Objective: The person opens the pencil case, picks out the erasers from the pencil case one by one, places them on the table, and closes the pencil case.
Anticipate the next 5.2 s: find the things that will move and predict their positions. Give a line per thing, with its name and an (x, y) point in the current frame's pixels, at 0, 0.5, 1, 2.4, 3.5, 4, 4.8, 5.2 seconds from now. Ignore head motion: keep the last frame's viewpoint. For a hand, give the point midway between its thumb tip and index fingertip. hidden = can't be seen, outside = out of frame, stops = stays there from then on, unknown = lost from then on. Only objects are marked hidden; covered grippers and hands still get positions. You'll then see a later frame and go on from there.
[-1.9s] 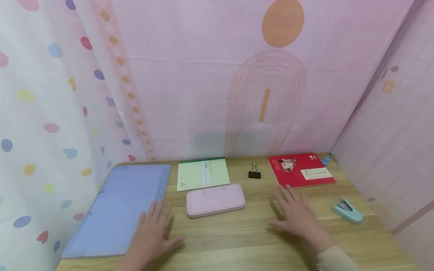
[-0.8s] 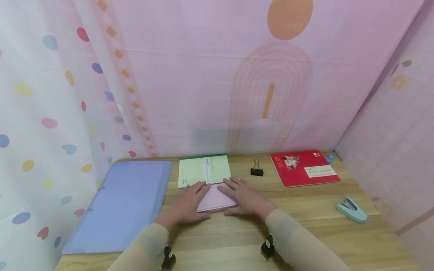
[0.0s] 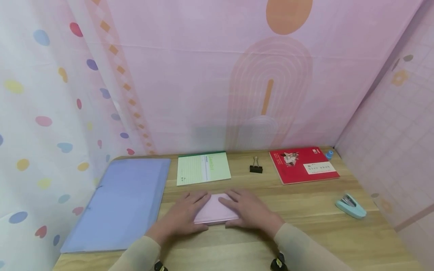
pink pencil case: (215, 209) (217, 219) (217, 220) (218, 218) (218, 208) stops
left hand: (200, 208) (199, 219) (200, 219) (181, 220) (184, 221) stops
right hand: (212, 210) (213, 220) (214, 221) (237, 208) (229, 186) (229, 184) (193, 215) (192, 216)

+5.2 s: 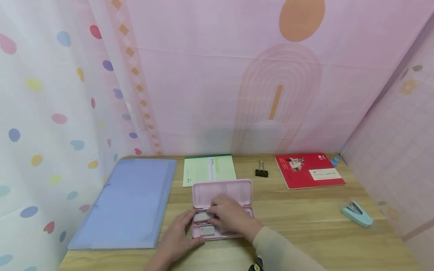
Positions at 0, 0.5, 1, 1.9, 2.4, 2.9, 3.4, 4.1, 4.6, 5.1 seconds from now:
long white eraser: (204, 216) (206, 216) (261, 202) (285, 198) stops
blue eraser: (243, 214) (243, 214) (243, 214) (243, 214) (243, 214) (242, 213) (242, 213) (283, 208) stops
right hand: (197, 217) (200, 215) (252, 202) (274, 196) (239, 204) (231, 213) (232, 211) (271, 208) stops

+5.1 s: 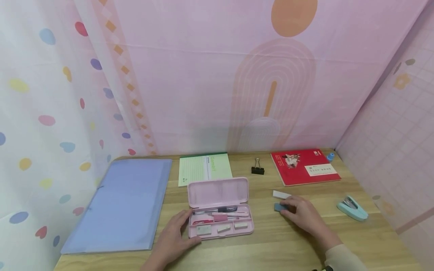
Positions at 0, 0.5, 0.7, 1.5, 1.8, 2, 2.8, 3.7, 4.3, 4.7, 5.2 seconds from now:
pink eraser: (220, 218) (220, 218) (220, 218) (221, 218) (220, 218) (220, 217) (226, 217) (301, 209) stops
right hand: (268, 207) (238, 205) (225, 211) (213, 217) (213, 216) (213, 215) (218, 216) (292, 207) (291, 205) (289, 206) (279, 203)

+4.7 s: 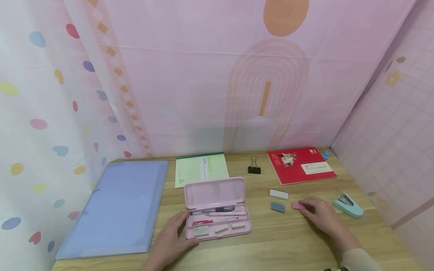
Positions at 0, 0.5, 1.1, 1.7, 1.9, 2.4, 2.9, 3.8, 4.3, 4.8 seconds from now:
small white eraser: (238, 224) (238, 224) (238, 224) (237, 225) (236, 225) (275, 214) (298, 215) stops
right hand: (286, 205) (276, 202) (228, 222) (224, 225) (225, 225) (263, 213) (286, 215) (284, 214) (238, 217) (210, 228)

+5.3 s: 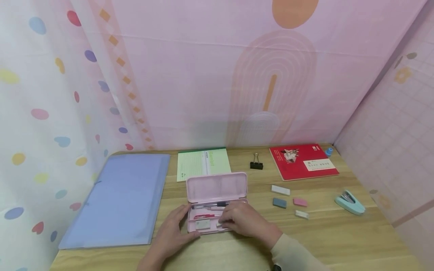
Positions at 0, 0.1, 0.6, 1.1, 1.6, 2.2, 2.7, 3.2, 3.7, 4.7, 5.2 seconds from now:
small white eraser: (221, 224) (221, 223) (240, 217) (279, 216) (280, 217) stops
wide off-white eraser: (203, 224) (203, 224) (203, 224) (203, 224) (203, 224) (203, 224) (203, 224) (203, 224) (203, 224) (200, 221) (255, 216)
right hand: (210, 223) (210, 223) (230, 217) (267, 217) (270, 216) (269, 216) (261, 214) (205, 220) (197, 223) (196, 219) (249, 215)

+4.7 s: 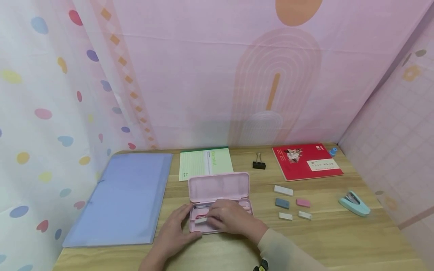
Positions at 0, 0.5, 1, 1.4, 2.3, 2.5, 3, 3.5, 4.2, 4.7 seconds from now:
pink pencil case: (220, 204) (220, 204) (220, 204) (220, 204) (220, 204) (220, 204) (220, 204) (221, 205) (221, 212) (221, 214)
wide off-white eraser: (202, 221) (257, 216) (296, 224) (297, 228) stops
right hand: (197, 218) (251, 215) (289, 223) (290, 227) (287, 227) (280, 210) (237, 175) (231, 177) (222, 198) (218, 205)

